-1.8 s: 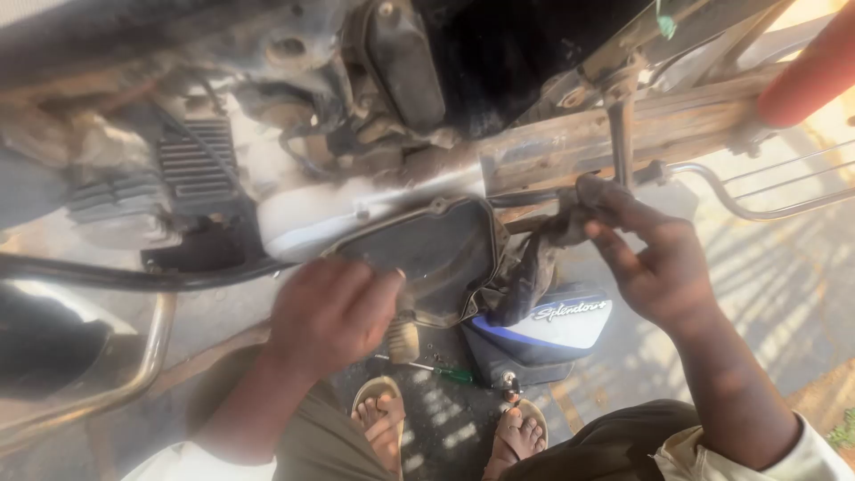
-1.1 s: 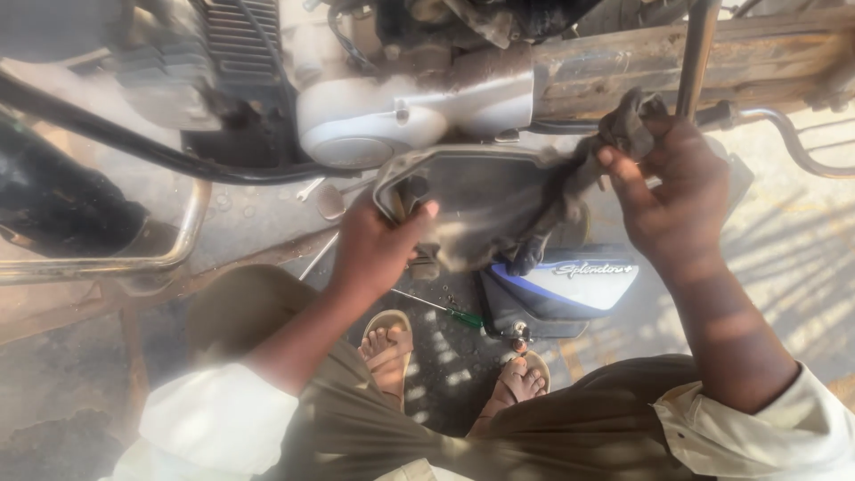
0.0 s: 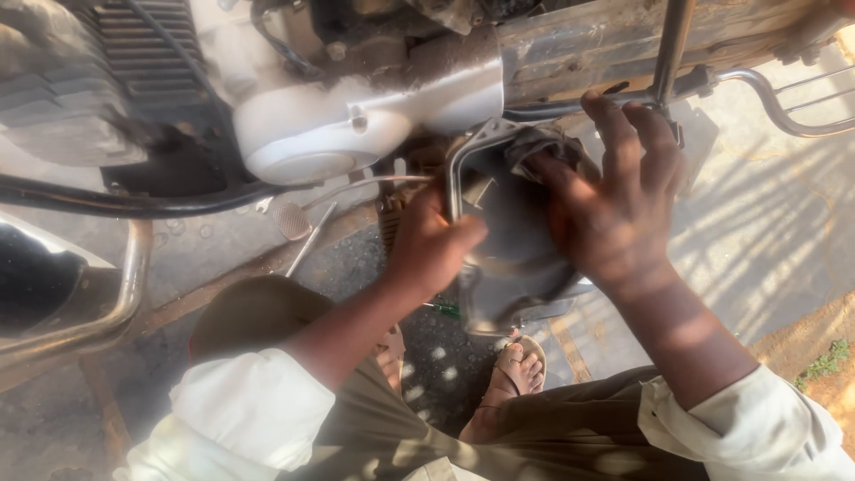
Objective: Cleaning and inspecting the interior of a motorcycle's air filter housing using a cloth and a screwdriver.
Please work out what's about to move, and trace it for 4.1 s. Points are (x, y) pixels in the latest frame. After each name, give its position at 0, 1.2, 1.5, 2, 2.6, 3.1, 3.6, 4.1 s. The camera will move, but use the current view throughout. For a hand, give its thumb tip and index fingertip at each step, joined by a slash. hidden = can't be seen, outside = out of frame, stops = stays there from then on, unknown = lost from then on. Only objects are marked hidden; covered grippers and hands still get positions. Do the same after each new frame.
black plastic air filter cover: (514, 230) (445, 236) (454, 244) (455, 235) (459, 241) (448, 237) (444, 267) (442, 258)
dirty gray-brown cloth: (542, 151) (498, 208) (506, 226) (508, 206) (522, 166) (528, 163) (532, 165) (528, 154)
left hand: (476, 229)/(470, 221) (418, 208)/(483, 181) (460, 223)/(486, 167) (452, 207)/(473, 164) (452, 198)/(491, 176) (441, 188)/(478, 153) (442, 182)/(458, 173) (435, 192)/(473, 190)
right hand: (550, 162)/(533, 141) (536, 260)/(512, 221) (547, 208)/(511, 166) (515, 224)/(529, 175) (509, 201)/(511, 156) (534, 206)/(508, 141) (541, 212)/(525, 196) (537, 217)/(510, 169)

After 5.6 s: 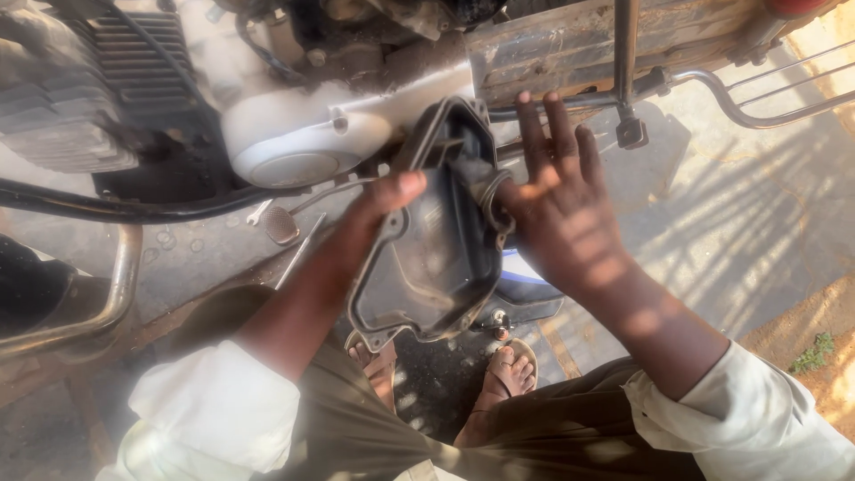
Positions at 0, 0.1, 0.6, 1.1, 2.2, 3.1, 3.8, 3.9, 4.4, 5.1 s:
black plastic air filter cover: (432, 234) (427, 218) (446, 144) (422, 145) (429, 139) (410, 117) (412, 117) (409, 107) (426, 117) (428, 120)
dirty gray-brown cloth: (486, 191) (478, 187) (520, 163) (486, 163) (515, 228) (475, 210) (491, 229) (490, 213) (485, 216) (478, 224)
left hand: (428, 183)/(453, 143) (407, 174)/(448, 135) (389, 179)/(459, 170) (420, 219)/(432, 200) (418, 221)/(422, 196) (411, 216)/(397, 147) (398, 214)/(374, 147) (403, 210)/(384, 148) (418, 215)/(393, 128) (418, 217)/(399, 148)
right hand: (491, 203)/(465, 166) (513, 200)/(489, 194) (526, 191)/(522, 187) (490, 240)/(494, 225) (544, 188)/(528, 146) (494, 241)/(479, 203) (519, 199)/(493, 162) (523, 190)/(500, 153) (504, 213)/(495, 158) (493, 222)/(461, 178)

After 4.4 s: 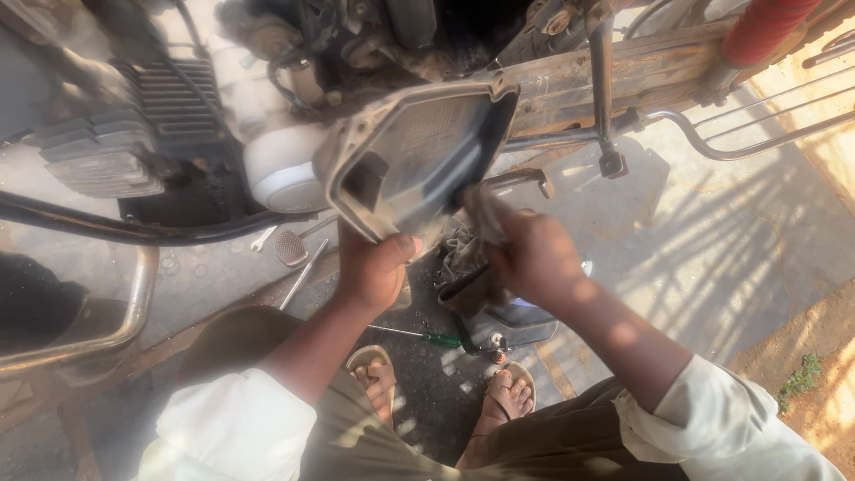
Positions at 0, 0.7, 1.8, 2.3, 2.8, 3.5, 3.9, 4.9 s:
black plastic air filter cover: (419, 158) (421, 160) (404, 144) (411, 136) (381, 114) (385, 119) (395, 129) (403, 135)
dirty gray-brown cloth: (474, 247) (468, 254) (465, 253) (449, 256) (438, 256) (442, 242) (449, 252) (434, 245)
left hand: (413, 247)/(389, 168) (412, 248)/(394, 185) (393, 225)/(420, 214) (375, 204)/(420, 175) (376, 211)/(420, 179) (387, 224)/(420, 188) (394, 230)/(422, 193) (347, 219)/(403, 190)
right hand: (492, 244)/(482, 194) (482, 252)/(451, 212) (474, 261)/(464, 223) (438, 306)/(416, 237) (421, 307)/(410, 266) (453, 276)/(426, 231) (469, 256)/(452, 215) (443, 306)/(410, 259)

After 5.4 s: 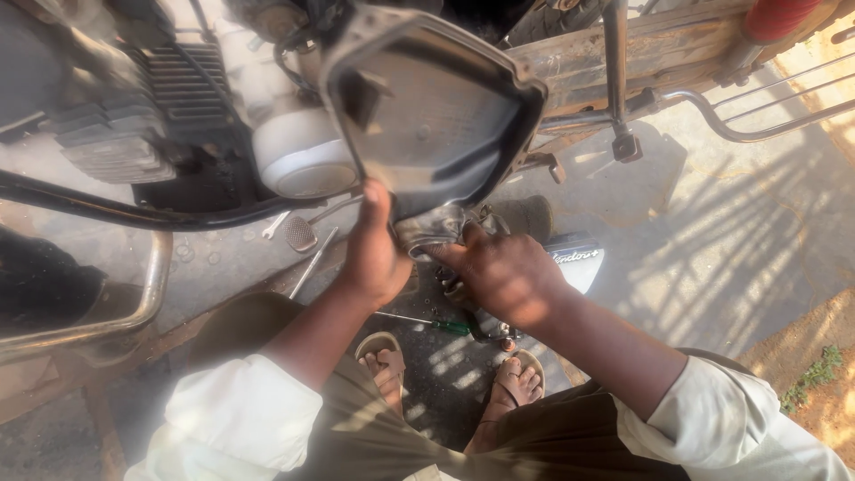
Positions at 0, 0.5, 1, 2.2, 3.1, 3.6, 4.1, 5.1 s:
black plastic air filter cover: (427, 118) (481, 133) (457, 133) (434, 111) (511, 169) (521, 185) (535, 192) (515, 172)
dirty gray-brown cloth: (441, 232) (448, 238) (440, 238) (467, 240) (469, 248) (473, 252) (504, 263) (461, 237)
left hand: (358, 193)/(421, 180) (406, 189)/(445, 181) (385, 188)/(420, 198) (381, 192)/(405, 192) (452, 228)/(459, 194) (470, 226)/(447, 153) (478, 248)/(465, 160) (456, 227)/(440, 144)
right hand: (465, 268)/(432, 242) (450, 300)/(432, 236) (460, 257)/(430, 231) (493, 256)/(483, 192) (491, 287)/(465, 232) (486, 275)/(461, 208) (513, 244)/(466, 204) (479, 285)/(473, 204)

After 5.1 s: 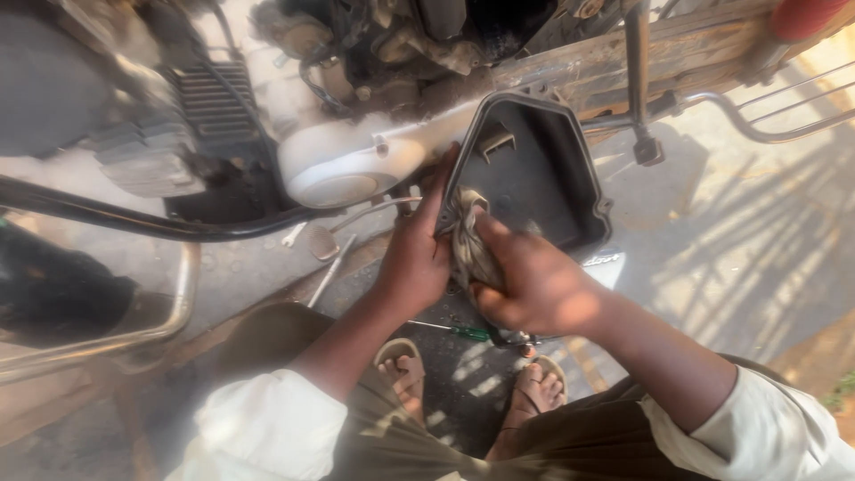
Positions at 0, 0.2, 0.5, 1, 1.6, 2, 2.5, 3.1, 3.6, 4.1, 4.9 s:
black plastic air filter cover: (524, 180) (526, 186) (546, 200) (548, 218) (542, 209) (512, 188) (526, 200) (499, 182) (476, 170) (488, 189) (455, 145)
dirty gray-brown cloth: (470, 244) (468, 237) (486, 245) (497, 262) (495, 261) (507, 262) (480, 243) (468, 253) (461, 275) (605, 221) (543, 235)
left hand: (466, 235)/(450, 153) (455, 231)/(450, 151) (473, 243)/(471, 170) (466, 256)/(473, 182) (460, 252)/(464, 169) (453, 239)/(446, 159) (461, 239)/(463, 166) (437, 230)/(436, 152) (413, 214)/(402, 141) (424, 227)/(417, 153) (440, 249)/(435, 203)
right hand: (489, 292)/(482, 212) (496, 271)/(481, 215) (494, 281)/(479, 219) (502, 272)/(485, 227) (495, 274)/(479, 228) (502, 273)/(481, 241) (482, 284)/(470, 203) (494, 292)/(468, 232) (472, 306)/(472, 280) (659, 151)/(626, 174) (591, 168)/(585, 154)

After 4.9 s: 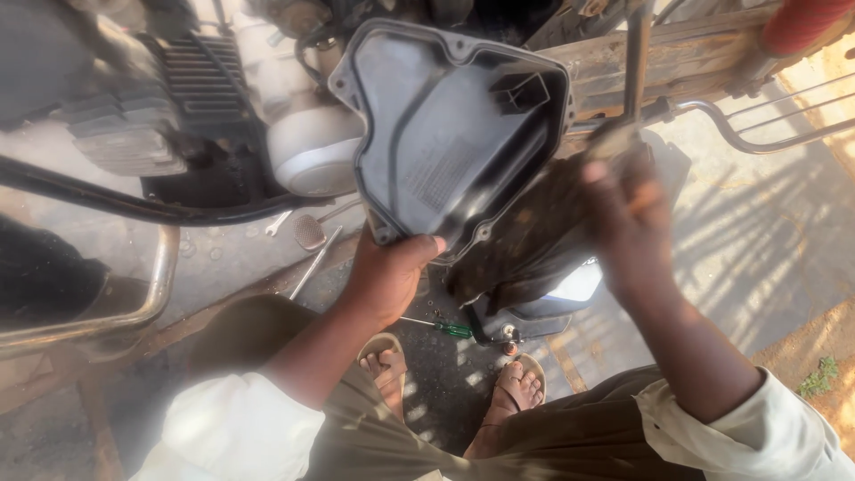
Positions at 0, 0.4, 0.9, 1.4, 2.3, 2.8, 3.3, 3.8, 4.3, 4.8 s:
black plastic air filter cover: (452, 138) (511, 171) (519, 179) (510, 183) (494, 173) (459, 151) (448, 141) (452, 144) (416, 133) (405, 127)
dirty gray-brown cloth: (541, 234) (472, 202) (472, 188) (432, 255) (444, 274) (442, 293) (476, 252) (477, 249) (457, 310) (450, 272)
left hand: (433, 245)/(429, 197) (462, 268)/(463, 201) (412, 224)/(464, 212) (387, 199)/(443, 212) (420, 243)/(425, 198) (402, 236)/(393, 180) (390, 223)/(384, 158) (390, 224)/(387, 152) (460, 279)/(465, 188) (428, 245)/(429, 171)
right hand: (594, 166)/(586, 152) (472, 235)/(475, 193) (480, 253)/(452, 201) (467, 304)/(431, 246) (474, 290)/(455, 242) (478, 285)/(451, 237) (530, 228)/(503, 181) (520, 203)/(524, 185) (451, 292)/(454, 257) (514, 249)/(468, 216)

